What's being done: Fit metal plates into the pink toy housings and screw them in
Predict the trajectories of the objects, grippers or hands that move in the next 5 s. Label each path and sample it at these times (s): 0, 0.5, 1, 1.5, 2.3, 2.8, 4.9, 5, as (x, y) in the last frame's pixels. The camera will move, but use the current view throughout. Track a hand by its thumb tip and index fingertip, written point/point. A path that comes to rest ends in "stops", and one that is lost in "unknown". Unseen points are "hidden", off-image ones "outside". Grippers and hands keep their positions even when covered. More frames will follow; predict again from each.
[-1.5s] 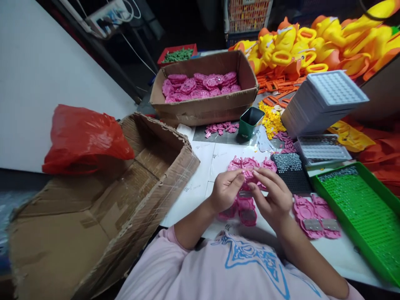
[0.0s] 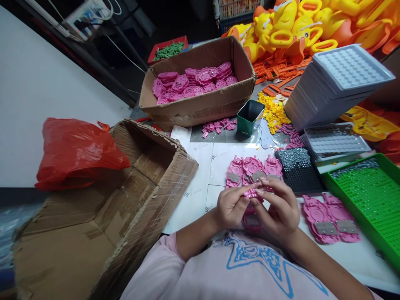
pink toy housing with metal plate: (251, 194) (249, 195) (242, 195) (239, 204) (252, 194) (252, 187) (225, 192) (224, 193)
left hand: (249, 200)/(259, 183) (246, 188)/(256, 189) (244, 179)/(246, 183) (233, 183)/(242, 190) (249, 197)/(255, 191) (247, 188)/(246, 190) (223, 171)/(231, 182) (220, 171)/(229, 179)
right hand: (255, 199)/(257, 192) (254, 198)/(256, 194) (248, 200)/(247, 188) (256, 207)/(251, 197) (256, 199)/(258, 188) (253, 192)/(255, 185) unknown

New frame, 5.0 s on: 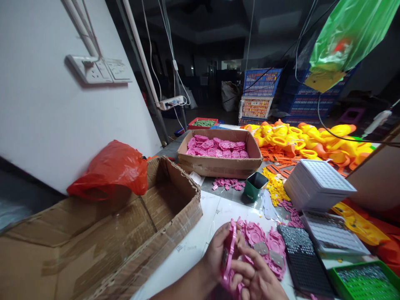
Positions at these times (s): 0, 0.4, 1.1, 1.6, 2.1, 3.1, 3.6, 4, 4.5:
pink toy housing with metal plate: (230, 252) (231, 253) (246, 241) (243, 236) (210, 233) (242, 235) (242, 234) (242, 241) (228, 245)
left hand: (231, 225)/(236, 237) (235, 224)/(237, 230) (249, 241)/(247, 222) (242, 232)/(249, 228) (217, 215)/(228, 209) (245, 235)/(241, 223) (245, 235)/(243, 223) (240, 237)/(252, 234) (236, 231)/(250, 230)

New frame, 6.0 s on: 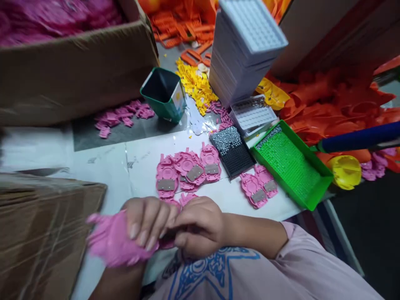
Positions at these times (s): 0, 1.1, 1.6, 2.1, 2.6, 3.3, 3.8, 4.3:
pink toy housing with metal plate: (119, 238) (253, 234) (246, 215) (234, 217) stops
pink toy housing with metal plate: (267, 181) (267, 181) (267, 181) (267, 181) (267, 181) (260, 186) (274, 201) (275, 201)
blue electric screwdriver: (361, 138) (361, 138) (379, 130) outside outside outside (394, 158) (385, 200)
left hand: (112, 244)/(125, 244) (258, 249)/(252, 211) (248, 224)/(248, 202) (276, 210)/(273, 188) (260, 205)/(264, 195) (266, 208)/(268, 197) (283, 222)/(285, 214) (284, 221)/(285, 214)
right hand: (176, 247)/(168, 227) (362, 201)/outside (343, 143)/(371, 132) outside (383, 163)/(398, 131) (380, 152)/(369, 140) (380, 157)/(369, 144) outside

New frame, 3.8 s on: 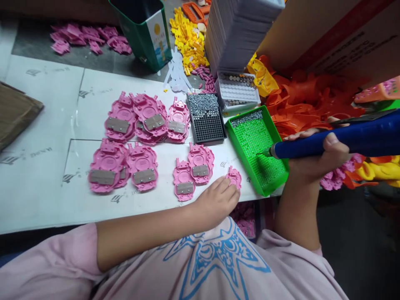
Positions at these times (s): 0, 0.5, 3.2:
blue electric screwdriver: (341, 142) (319, 174) (339, 145)
right hand: (330, 139)/(326, 129) (372, 173)/(349, 148) (340, 138)/(339, 132)

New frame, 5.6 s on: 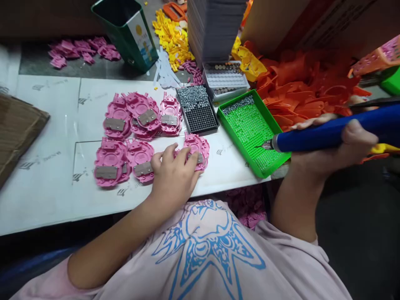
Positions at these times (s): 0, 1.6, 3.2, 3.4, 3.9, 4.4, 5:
pink toy housing with metal plate: (196, 152) (232, 169) stops
blue electric screwdriver: (338, 134) (289, 144) (317, 121) (312, 112) (309, 110) (292, 125) (270, 144)
left hand: (199, 169)/(198, 153) (229, 185)/(234, 179) stops
right hand: (352, 126)/(344, 118) (320, 137)/(306, 116) (346, 110)/(338, 100) (319, 106)/(312, 98) (316, 104)/(307, 100) unknown

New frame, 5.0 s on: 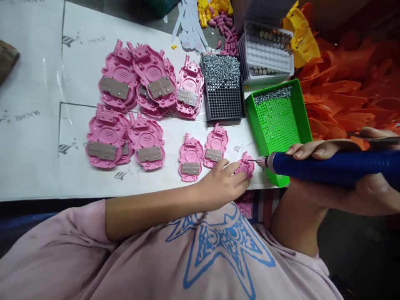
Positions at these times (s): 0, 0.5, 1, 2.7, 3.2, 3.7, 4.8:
pink toy housing with metal plate: (216, 146) (216, 146) (215, 141) (240, 160) stops
blue electric screwdriver: (338, 168) (330, 176) hidden (371, 132) hidden hidden (322, 165)
left hand: (240, 185)/(248, 181) (240, 185)/(247, 181) (233, 179)/(241, 169) (237, 183)/(244, 175) stops
right hand: (367, 175)/(361, 148) (338, 195)/(315, 163) unknown

